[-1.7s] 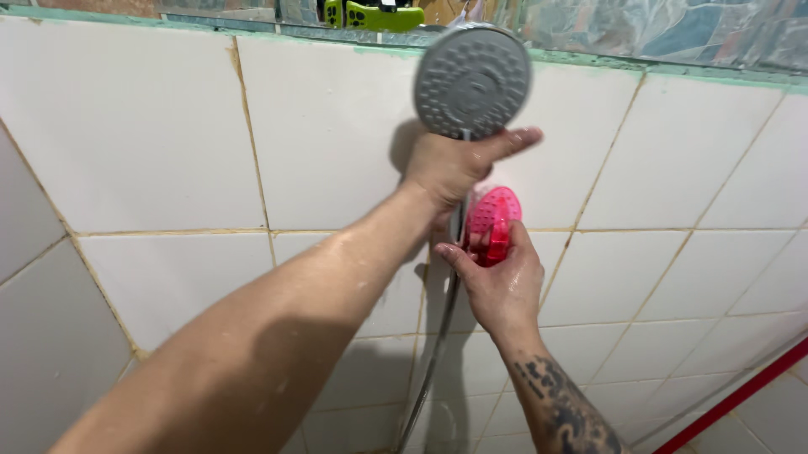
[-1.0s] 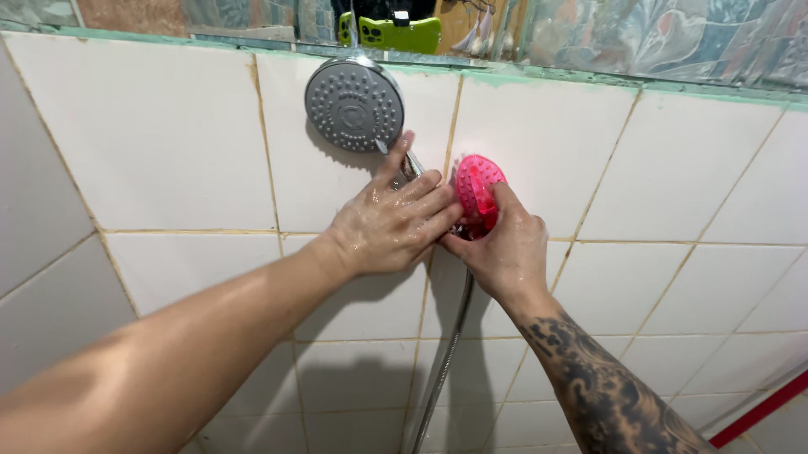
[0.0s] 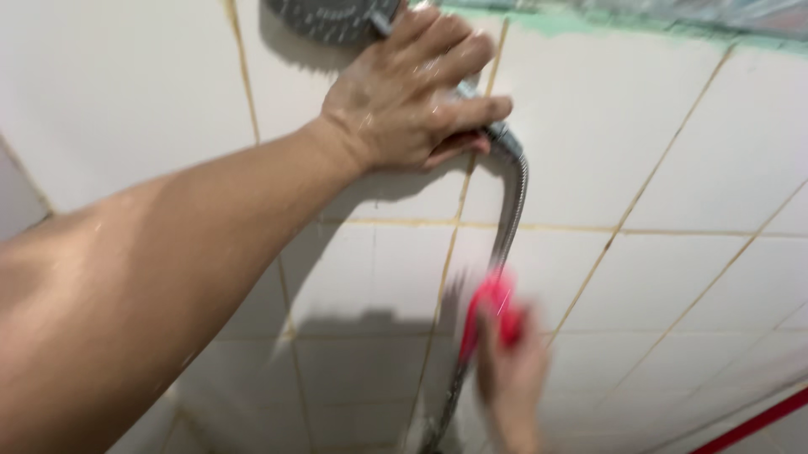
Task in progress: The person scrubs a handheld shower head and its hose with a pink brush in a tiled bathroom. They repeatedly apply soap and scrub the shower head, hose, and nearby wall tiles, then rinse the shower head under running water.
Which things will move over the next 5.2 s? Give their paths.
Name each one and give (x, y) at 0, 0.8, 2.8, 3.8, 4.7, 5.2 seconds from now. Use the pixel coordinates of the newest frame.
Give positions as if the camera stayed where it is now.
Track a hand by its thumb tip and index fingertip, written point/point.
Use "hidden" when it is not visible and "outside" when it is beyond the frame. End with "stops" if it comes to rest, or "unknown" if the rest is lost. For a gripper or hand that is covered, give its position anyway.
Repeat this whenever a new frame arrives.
chrome handheld shower head with hose: (335, 15) (493, 120) (489, 97) outside (284, 10) (272, 6)
pink scrub brush: (491, 315) (528, 212) (502, 273) (492, 334) (536, 178) (477, 370)
left hand: (477, 150)/(495, 109) (498, 141)/(503, 113) (442, 99)/(471, 83) (513, 105)/(526, 117) (506, 118)/(520, 115) (502, 102)/(514, 117)
right hand: (484, 303)/(492, 313) (500, 229)/(541, 229) (487, 276)/(502, 281) (482, 324)/(494, 314) (515, 191)/(540, 192) (472, 361)/(484, 354)

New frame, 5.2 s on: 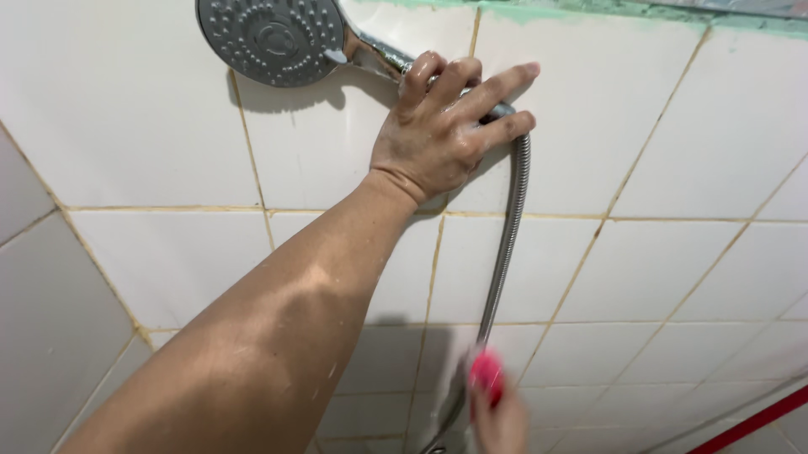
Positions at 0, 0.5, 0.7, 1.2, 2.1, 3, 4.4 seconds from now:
chrome handheld shower head with hose: (274, 37) (280, 42) (281, 44) (291, 45) (274, 42) (277, 45) (404, 437)
pink scrub brush: (485, 378) (493, 316) (492, 373) (497, 310) (506, 307) (539, 164) outside
left hand: (497, 117)/(510, 130) (500, 126)/(515, 134) (495, 121)/(519, 131) (509, 128)/(519, 133) (496, 124)/(511, 127) (503, 126)/(509, 127) outside/(421, 452)
right hand: (480, 369)/(491, 362) (481, 316)/(496, 298) (480, 362)/(493, 350) (489, 308)/(497, 299) (492, 310)/(506, 306) (512, 190)/(540, 190) outside

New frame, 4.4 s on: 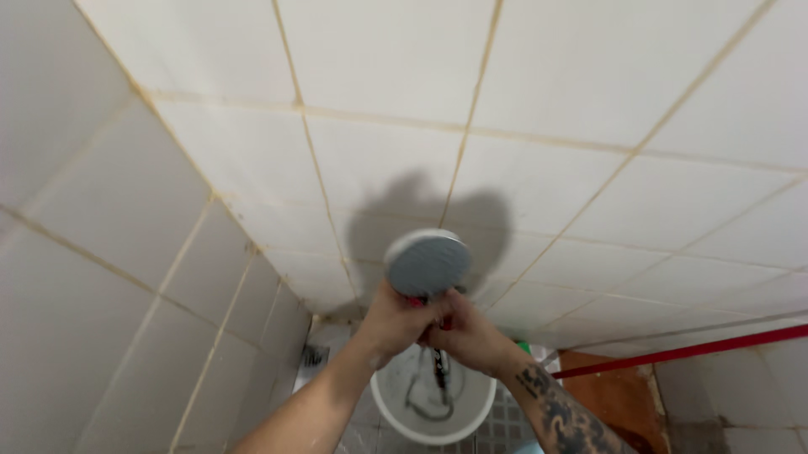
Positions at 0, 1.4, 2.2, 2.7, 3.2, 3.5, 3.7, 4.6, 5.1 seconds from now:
pink scrub brush: (436, 315) (420, 341) hidden hidden hidden outside outside (790, 56) (778, 176)
left hand: (449, 299)/(446, 284) (404, 331)/(413, 353) unknown
right hand: (421, 335)/(418, 295) (428, 338)/(428, 335) unknown

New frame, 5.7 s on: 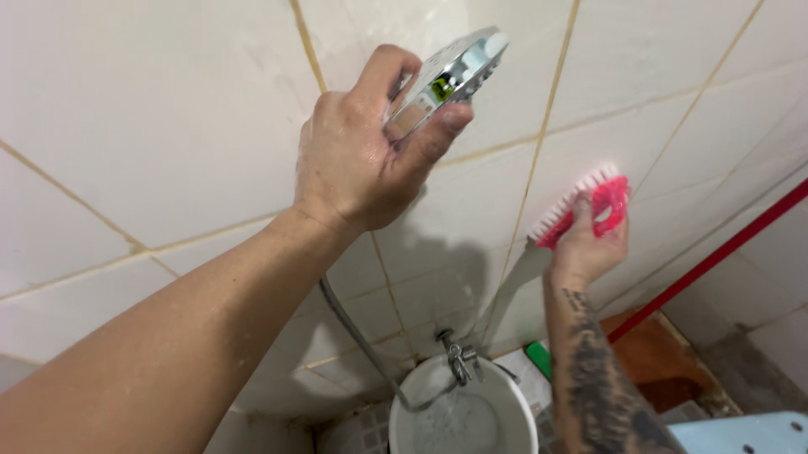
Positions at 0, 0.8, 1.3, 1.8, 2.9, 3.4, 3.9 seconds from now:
chrome handheld shower head with hose: (447, 86) (438, 188) outside hidden (97, 159) (392, 397) (400, 402)
pink scrub brush: (583, 209) (427, 311) (446, 164) outside (381, 303) (477, 427) (441, 362)
left hand: (473, 114)/(426, 90) (448, 214)/(423, 197) outside unknown
right hand: (560, 204)/(566, 200) (469, 286)/(486, 274) (462, 162)/(479, 144) outside (393, 316)/(360, 285) (467, 418)/(463, 400) (444, 380)/(440, 358)

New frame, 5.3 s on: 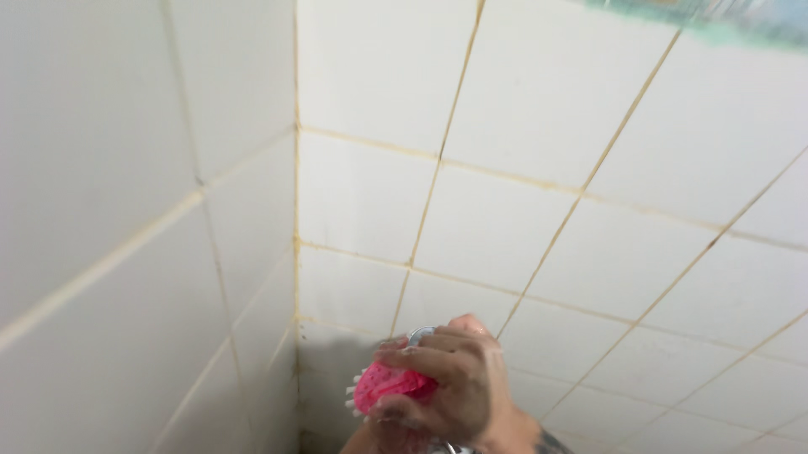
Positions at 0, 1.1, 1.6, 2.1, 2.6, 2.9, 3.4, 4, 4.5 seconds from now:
chrome handheld shower head with hose: (422, 337) (484, 241) (497, 277) (505, 274) (513, 291) (540, 306) (546, 315) (542, 325) (572, 319)
pink scrub brush: (389, 386) (512, 213) (506, 251) (501, 302) (508, 335) (595, 281) (601, 292) (603, 332) (627, 327)
left hand: (390, 356)/(441, 341) (446, 199)/(519, 202) (459, 229)/(529, 228) (475, 261)/(544, 257) (483, 265)/(545, 273) (501, 262)/(561, 273) (513, 279)/(560, 283) (506, 297)/(553, 289) (537, 288)/(583, 287)
right hand: (405, 388)/(409, 347) (487, 213)/(498, 203) (492, 251)/(499, 244) (495, 294)/(508, 277) (498, 328)/(509, 309) (571, 263)/(578, 263) (578, 281)/(587, 275) (579, 338)/(590, 321) (602, 331)/(617, 330)

